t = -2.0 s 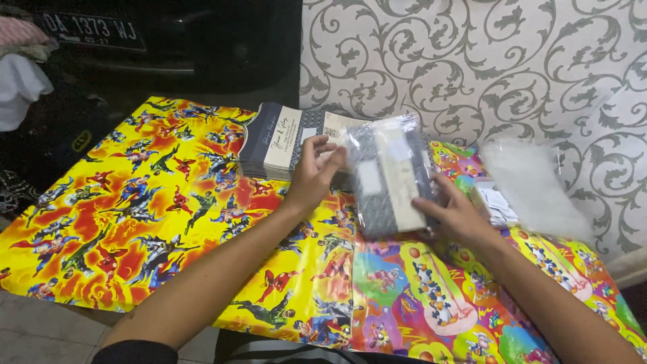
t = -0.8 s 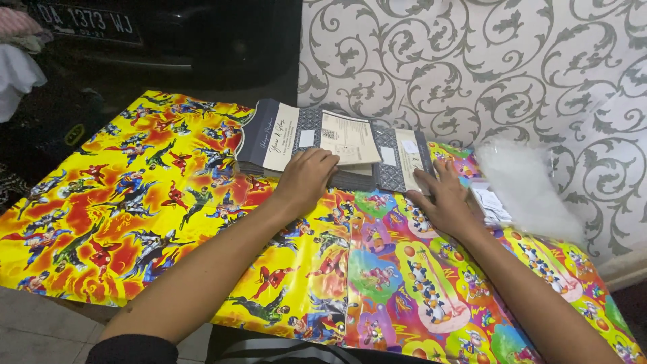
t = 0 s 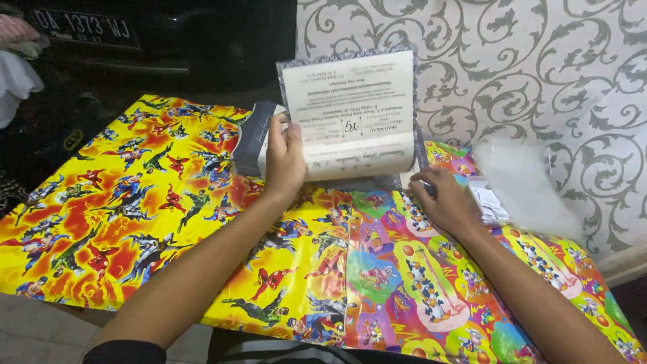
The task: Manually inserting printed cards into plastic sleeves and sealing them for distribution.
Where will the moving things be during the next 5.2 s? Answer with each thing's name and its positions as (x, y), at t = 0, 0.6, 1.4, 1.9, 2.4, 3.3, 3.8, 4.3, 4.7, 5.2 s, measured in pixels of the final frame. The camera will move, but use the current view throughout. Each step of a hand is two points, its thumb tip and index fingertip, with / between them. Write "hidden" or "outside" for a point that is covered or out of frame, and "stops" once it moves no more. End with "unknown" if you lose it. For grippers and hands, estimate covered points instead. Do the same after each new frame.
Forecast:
navy and cream invitation card: (349, 116) (379, 228) (387, 259) (389, 258) (357, 260) (331, 251) (334, 252) (367, 269) stops
left hand: (293, 126)/(299, 120) (335, 166)/(353, 188) (369, 230)/(371, 220) (369, 233)/(369, 218) (345, 229)/(347, 208) (325, 219)/(300, 203) (334, 223)/(329, 197) (383, 243)/(369, 222) stops
right hand: (411, 184)/(413, 176) (422, 178)/(418, 169) (384, 223)/(375, 214) (379, 224)/(370, 214) (386, 228)/(376, 221) (387, 231)/(383, 228) (402, 223)/(409, 225) (383, 231)/(372, 224) (382, 233)/(378, 227) (396, 229)/(401, 227)

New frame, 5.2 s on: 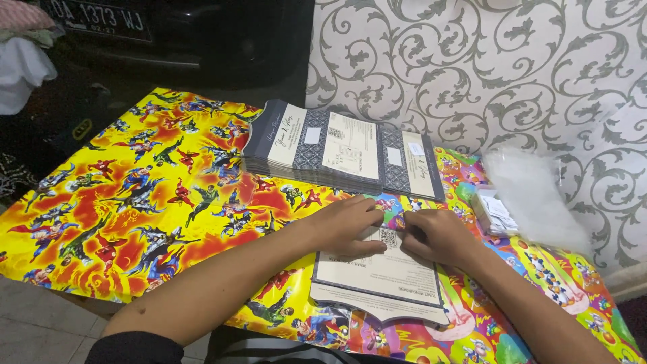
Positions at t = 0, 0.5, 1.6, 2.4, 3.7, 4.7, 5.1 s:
right hand: (403, 235)/(408, 233) (399, 237)/(398, 231) (414, 237)/(408, 231) (420, 239)/(415, 236) (400, 239)/(386, 231) (410, 234)/(392, 222) (403, 243)/(389, 236)

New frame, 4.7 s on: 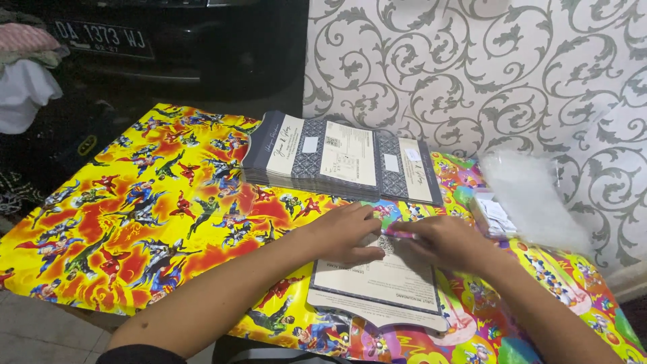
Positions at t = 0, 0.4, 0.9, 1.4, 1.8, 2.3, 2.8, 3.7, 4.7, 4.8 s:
navy and cream invitation card: (376, 281) (377, 281) (398, 284) (398, 284) (398, 281) (366, 274) (366, 267) (368, 247) stops
left hand: (386, 253)/(377, 235) (380, 244)/(366, 233) (369, 241)/(356, 239) (367, 240)/(358, 240) (349, 228)/(336, 236) (340, 240)/(312, 227) (340, 243)/(322, 229) (374, 281)/(387, 237) (367, 286)/(384, 238) (356, 288)/(378, 234)
right hand: (409, 239)/(391, 228) (402, 249)/(388, 242) (422, 245)/(415, 242) (403, 246)/(394, 246) (435, 246)/(430, 251) (408, 316)/(400, 281) (400, 300)/(403, 295) (392, 263)/(396, 262) stops

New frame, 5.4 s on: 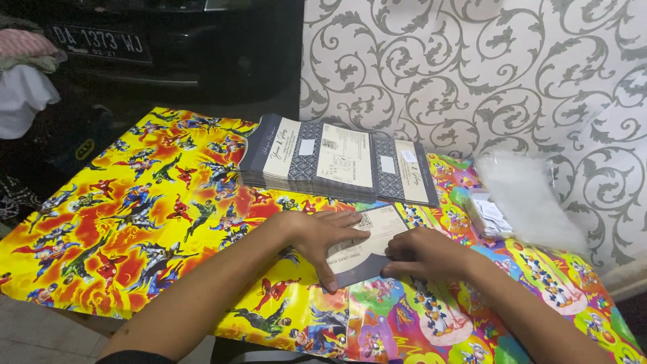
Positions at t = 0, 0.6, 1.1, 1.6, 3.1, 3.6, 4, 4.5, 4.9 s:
navy and cream invitation card: (366, 246) (372, 246) (368, 246) (369, 245) (297, 226) stops
clear plastic sleeve: hidden hidden hidden hidden (518, 188) (517, 189) (511, 190) (507, 186) (394, 193)
left hand: (334, 293)/(368, 236) (331, 296)/(367, 236) (333, 295)/(366, 237) (333, 294)/(367, 236) (237, 137)/(239, 138) (209, 154)/(199, 150) (208, 155)/(199, 151) (241, 142)/(236, 142) (327, 191)/(320, 143)
right hand: (382, 268)/(391, 265) (422, 259)/(435, 268) (399, 260)/(411, 264) (403, 258)/(413, 260) (505, 214)/(510, 198) (510, 194)/(510, 194) (528, 199)/(524, 215) (520, 177)/(517, 174) (427, 215)/(412, 207)

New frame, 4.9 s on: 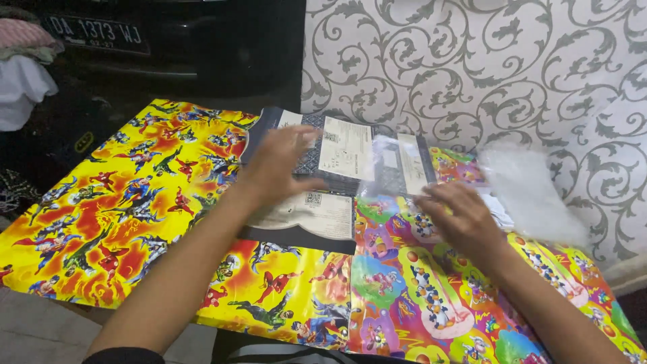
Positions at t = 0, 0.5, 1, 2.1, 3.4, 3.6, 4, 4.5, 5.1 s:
clear plastic sleeve: (396, 187) (387, 222) (386, 231) (384, 229) (378, 243) (379, 248) stops
left hand: (330, 184)/(322, 136) (361, 224)/(365, 220) (364, 236)/(371, 225) (363, 224)/(363, 220) (370, 239)/(366, 213) (392, 265)/(395, 216) (403, 274)/(419, 241) (397, 254)/(390, 216) (393, 259)/(383, 222)
right hand: (429, 209)/(415, 201) (415, 229)/(402, 211) (409, 234)/(402, 222) (417, 234)/(408, 222) (395, 254)/(386, 228) (390, 260)/(382, 232) (394, 263)/(385, 237) (390, 255)/(382, 217) (390, 257)/(381, 218)

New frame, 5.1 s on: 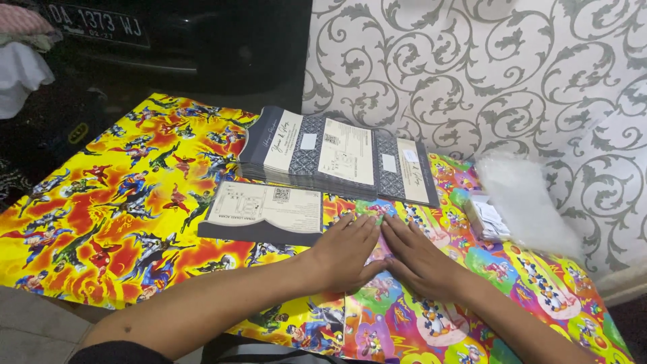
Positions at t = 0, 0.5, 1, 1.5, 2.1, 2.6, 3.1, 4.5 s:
left hand: (390, 265)/(380, 227) (378, 260)/(374, 227) (376, 261)/(366, 229) (372, 261)/(362, 227) (392, 268)/(397, 237) (377, 267)/(382, 240) (377, 269)/(380, 246) (378, 269)/(370, 255)

